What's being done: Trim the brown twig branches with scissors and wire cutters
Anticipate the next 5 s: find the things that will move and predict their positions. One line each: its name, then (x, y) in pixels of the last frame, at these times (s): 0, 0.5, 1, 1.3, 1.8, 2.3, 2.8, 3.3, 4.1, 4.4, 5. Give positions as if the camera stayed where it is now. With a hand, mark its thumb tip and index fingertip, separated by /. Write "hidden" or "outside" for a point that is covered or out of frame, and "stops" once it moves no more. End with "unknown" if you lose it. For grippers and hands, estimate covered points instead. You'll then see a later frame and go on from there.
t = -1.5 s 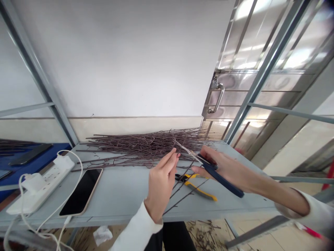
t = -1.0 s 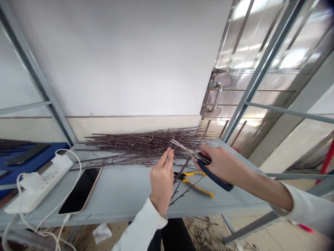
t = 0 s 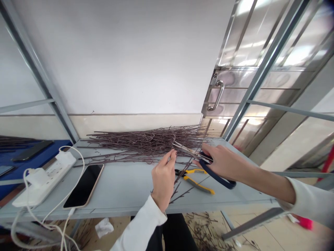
navy-handled scissors: (204, 159) (202, 158) (203, 156) (237, 141) (236, 175) (231, 175) stops
yellow and grey wire cutters: (192, 177) (192, 177) (192, 177) (192, 177) (192, 177) (192, 177) (203, 181) (257, 158) (198, 157) (196, 157) (191, 155)
forked brown twig branch: (176, 185) (171, 185) (167, 185) (168, 188) (170, 188) (170, 188) (168, 188) (171, 187) stops
left hand: (171, 159)/(178, 153) (176, 156)/(183, 158) (177, 156)/(181, 160) (170, 151)/(173, 156) (171, 150)/(174, 154) (172, 153)/(176, 157) (168, 151)/(172, 155) (171, 152)/(174, 156) (171, 156)/(176, 159) stops
right hand: (198, 160)/(208, 159) (195, 162)/(206, 156) (198, 158)/(205, 152) (223, 145)/(237, 134) (237, 174)/(245, 177) (198, 188)/(195, 171) (212, 188)/(205, 185) (244, 163)/(236, 152) (195, 168)/(198, 156) (196, 166)/(201, 157) (196, 160)/(195, 149)

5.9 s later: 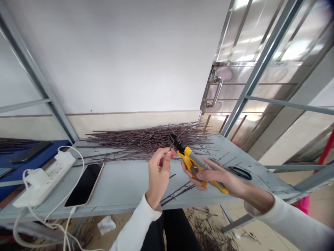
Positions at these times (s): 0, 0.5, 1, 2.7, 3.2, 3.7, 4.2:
yellow and grey wire cutters: (194, 162) (192, 148) (195, 154) (210, 164) (189, 171) stops
forked brown twig branch: (171, 192) (170, 194) (169, 194) (164, 186) (159, 186) (158, 183) (156, 184)
left hand: (170, 150)/(175, 155) (171, 149)/(174, 156) (171, 153)/(176, 160) (179, 166)/(180, 161) (174, 160)/(173, 156) (172, 159)/(172, 154) (171, 159)/(171, 153)
right hand: (196, 175)/(186, 173) (199, 153)/(193, 142) (203, 168)/(198, 162) (211, 175)/(213, 167) (190, 177)/(187, 167) (230, 170)/(233, 170) (229, 173)/(236, 173)

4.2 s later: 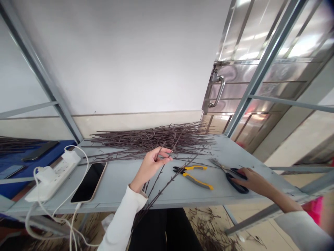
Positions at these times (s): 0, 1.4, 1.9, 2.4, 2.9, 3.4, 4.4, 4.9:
navy-handled scissors: (229, 174) hidden hidden (199, 153) (201, 156) (197, 160) (189, 160) (193, 162)
forked brown twig branch: (156, 183) (155, 179) (154, 178) (154, 179) (158, 182) (162, 182) (168, 171) (165, 178)
left hand: (171, 159)/(171, 153) (166, 157)/(168, 153) (164, 155)/(167, 152) (165, 156)/(167, 152) (170, 158)/(172, 157) (166, 160)/(170, 161) (162, 165)/(169, 154) (160, 163)/(165, 155)

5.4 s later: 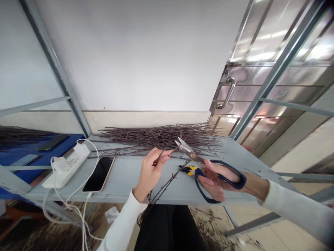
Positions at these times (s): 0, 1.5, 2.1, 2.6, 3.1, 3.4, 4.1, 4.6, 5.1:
navy-handled scissors: (204, 166) (199, 159) (202, 153) (199, 166) (224, 168) (233, 169) (227, 167) hidden hidden
yellow and grey wire cutters: (193, 172) (193, 172) (193, 172) (193, 172) (193, 172) (193, 172) (196, 172) (205, 166) (212, 158)
forked brown twig branch: (161, 188) (163, 179) (172, 171) (170, 170) (164, 180) (162, 183) (163, 182) (163, 180) (166, 179)
right hand: (201, 159)/(209, 183) (186, 161)/(205, 164) (191, 157)/(212, 158) (186, 170)/(198, 174) unknown

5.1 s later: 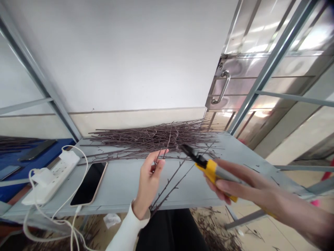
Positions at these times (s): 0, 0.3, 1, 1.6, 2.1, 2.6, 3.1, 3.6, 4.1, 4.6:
left hand: (165, 159)/(165, 151) (162, 162)/(163, 153) (162, 163)/(165, 154) (166, 166)/(171, 160) (165, 164)/(169, 160) (167, 168)/(173, 163) (168, 166)/(170, 164) (167, 157)/(169, 156) (165, 159)/(169, 161) (173, 161)/(175, 165)
right hand: (215, 178)/(207, 168) (191, 166)/(191, 166) (191, 166)/(189, 161) (191, 167)/(188, 160) (191, 167)/(189, 162) (189, 166)/(190, 163) (192, 160)/(198, 147) (190, 160)/(193, 147) (185, 176)/(191, 180) (196, 179)/(194, 187)

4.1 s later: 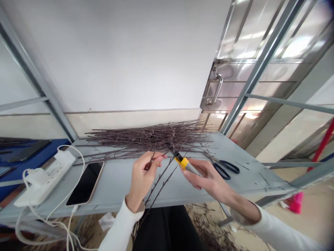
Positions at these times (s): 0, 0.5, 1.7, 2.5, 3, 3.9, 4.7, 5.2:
navy-handled scissors: (216, 163) (216, 163) (216, 163) (216, 163) (216, 163) (221, 163) (245, 159) (222, 155)
yellow and grey wire cutters: hidden hidden hidden (216, 160) (190, 170) stops
forked brown twig branch: (158, 183) (162, 183) (163, 192) (156, 185) (155, 183) stops
left hand: (161, 155)/(165, 158) (169, 158)/(171, 161) (158, 160)/(158, 158) (174, 164)/(168, 157) (170, 160)/(166, 159) (169, 160)/(165, 157) (167, 159)/(163, 157) (170, 161)/(166, 160)
right hand: (180, 171)/(185, 175) (190, 172)/(188, 181) unknown

